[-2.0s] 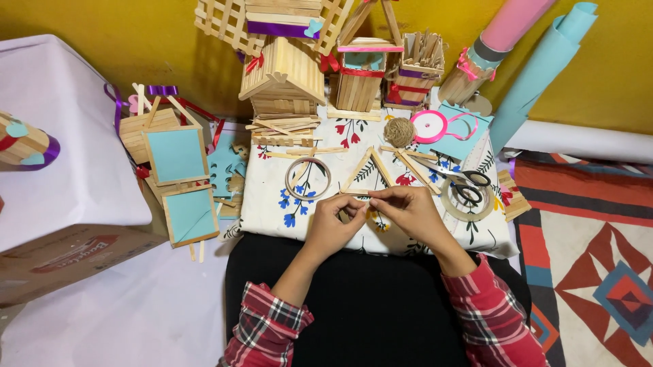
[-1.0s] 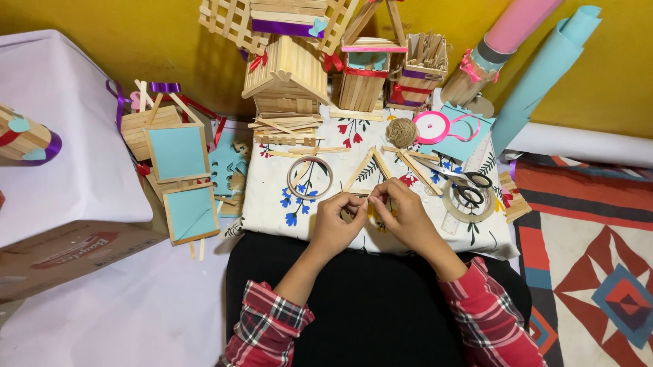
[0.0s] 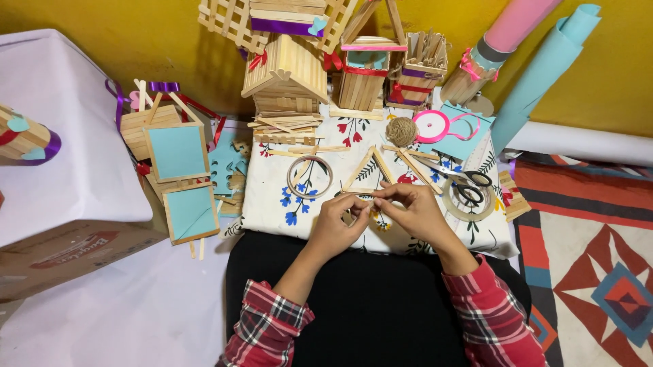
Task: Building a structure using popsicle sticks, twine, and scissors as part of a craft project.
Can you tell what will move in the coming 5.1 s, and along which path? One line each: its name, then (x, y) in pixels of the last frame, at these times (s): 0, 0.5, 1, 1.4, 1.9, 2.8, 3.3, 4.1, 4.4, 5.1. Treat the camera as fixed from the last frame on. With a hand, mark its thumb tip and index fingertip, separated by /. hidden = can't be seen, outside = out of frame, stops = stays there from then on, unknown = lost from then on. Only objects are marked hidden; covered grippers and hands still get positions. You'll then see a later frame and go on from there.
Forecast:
popsicle stick triangle: (372, 176) (372, 176) (372, 176) (372, 176) (372, 176) (372, 176) (369, 183) (369, 185) (369, 185) (376, 191)
wooden popsicle stick: (419, 171) (419, 171) (419, 171) (419, 171) (414, 166) (410, 167) (386, 178) (385, 179) (384, 178) (392, 181)
left hand: (370, 208)/(368, 212) (372, 207)/(368, 210) (375, 212)/(372, 213) (367, 207)/(367, 207) (365, 203)/(366, 199) (358, 200)/(347, 179) (339, 192)/(340, 185) (338, 193)/(341, 186) (339, 192)/(341, 185) (354, 170)/(359, 160)
right hand: (377, 204)/(374, 194) (376, 204)/(373, 192) (383, 195)/(376, 188) (371, 198)/(374, 196) (420, 172)/(421, 172) (409, 170)/(410, 165) (388, 179)/(389, 173) (387, 182)/(388, 176) (388, 181)/(389, 178) (415, 210)/(410, 201)

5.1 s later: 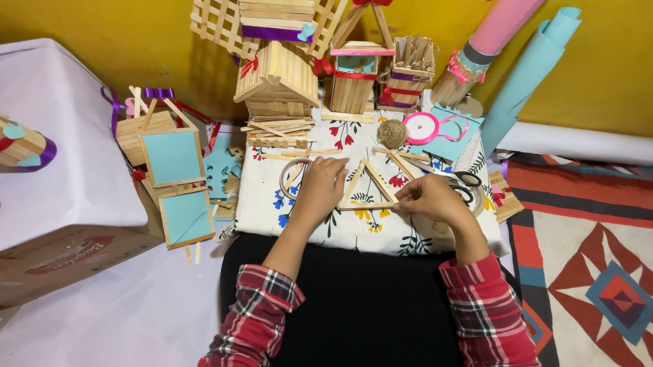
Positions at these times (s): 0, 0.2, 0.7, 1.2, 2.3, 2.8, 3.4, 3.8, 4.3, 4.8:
popsicle stick triangle: (365, 191) (368, 191) (369, 193) (369, 193) (365, 192) (361, 177) (356, 184) stops
wooden popsicle stick: (381, 181) (378, 179) (374, 179) (373, 178) (370, 176) (373, 166) hidden hidden hidden hidden
left hand: (344, 171)/(348, 162) (351, 167)/(360, 158) (347, 169)/(347, 172) (346, 169)/(347, 172) (334, 168)/(342, 171) (312, 183)/(316, 177) (285, 170)/(287, 160) (284, 169)/(286, 159) (287, 171)/(290, 163) (289, 171)/(292, 163)
right hand: (404, 209)/(400, 201) (404, 200)/(399, 192) (405, 190)/(402, 184) (402, 190)/(401, 184) (391, 185)/(394, 181) (383, 178)/(386, 179) (315, 146)/(309, 134) (303, 134)/(303, 129) (316, 143)/(315, 129) (312, 133)/(307, 127)

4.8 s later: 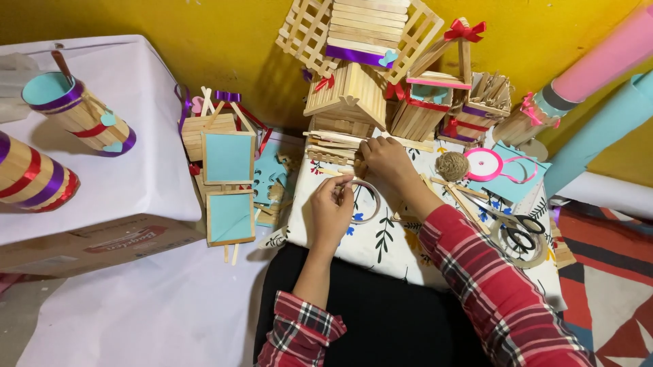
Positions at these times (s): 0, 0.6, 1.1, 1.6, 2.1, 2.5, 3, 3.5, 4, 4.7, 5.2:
wooden popsicle stick: hidden hidden hidden (359, 149) (359, 172) (385, 177) (390, 174) (380, 240) stops
wooden popsicle stick: hidden hidden hidden (350, 153) (339, 179) (350, 179) (341, 152) (371, 176) (404, 213) (381, 185) (380, 182)
left hand: (349, 187)/(353, 180) (349, 187)/(353, 180) (348, 187)/(353, 182) (347, 183)/(346, 172) (343, 179)/(340, 180) (344, 178)/(336, 171) (328, 155)/(332, 145) (354, 177)/(347, 168) (401, 212)/(401, 213) (351, 182)/(356, 182) (342, 179)/(349, 173)
right hand: (369, 150)/(364, 144) (363, 160)/(363, 153) (362, 162)/(362, 154) (381, 166)/(380, 165) (380, 194)/(376, 193) (402, 198)/(396, 194) (408, 202)/(403, 195) (418, 251)/(415, 249) (415, 223)/(417, 217) (419, 207)/(418, 211) (377, 233)/(371, 233)

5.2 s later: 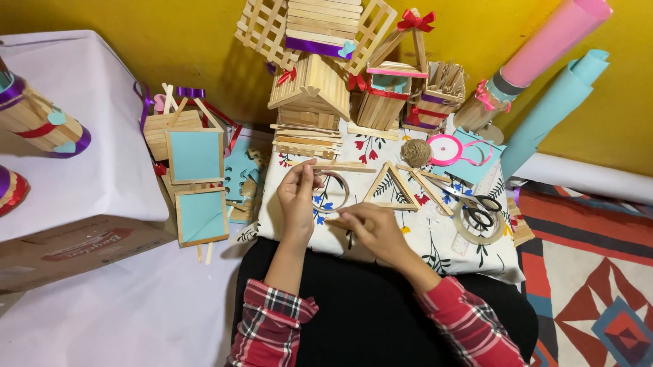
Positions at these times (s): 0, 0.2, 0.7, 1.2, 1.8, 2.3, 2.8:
wooden popsicle stick: (345, 168) (375, 193) (382, 219) stops
thin white tape roll: (328, 191) (328, 191) (328, 189) (339, 177) (350, 191) (357, 192) (354, 197)
black-handled scissors: (468, 202) (468, 202) (468, 202) (468, 202) (468, 202) (466, 200) (497, 187)
left hand: (308, 167)/(315, 162) (348, 180)/(352, 180) (333, 182)/(331, 180) (347, 196)/(346, 193) (363, 200)/(364, 185) (366, 195)/(361, 174) (360, 197)/(359, 182)
right hand: (344, 217)/(339, 218) (405, 178)/(384, 183) (394, 226)/(396, 224) (382, 199)/(379, 191) (429, 194)/(426, 177) (487, 218)/(487, 209) (497, 216)/(521, 209)

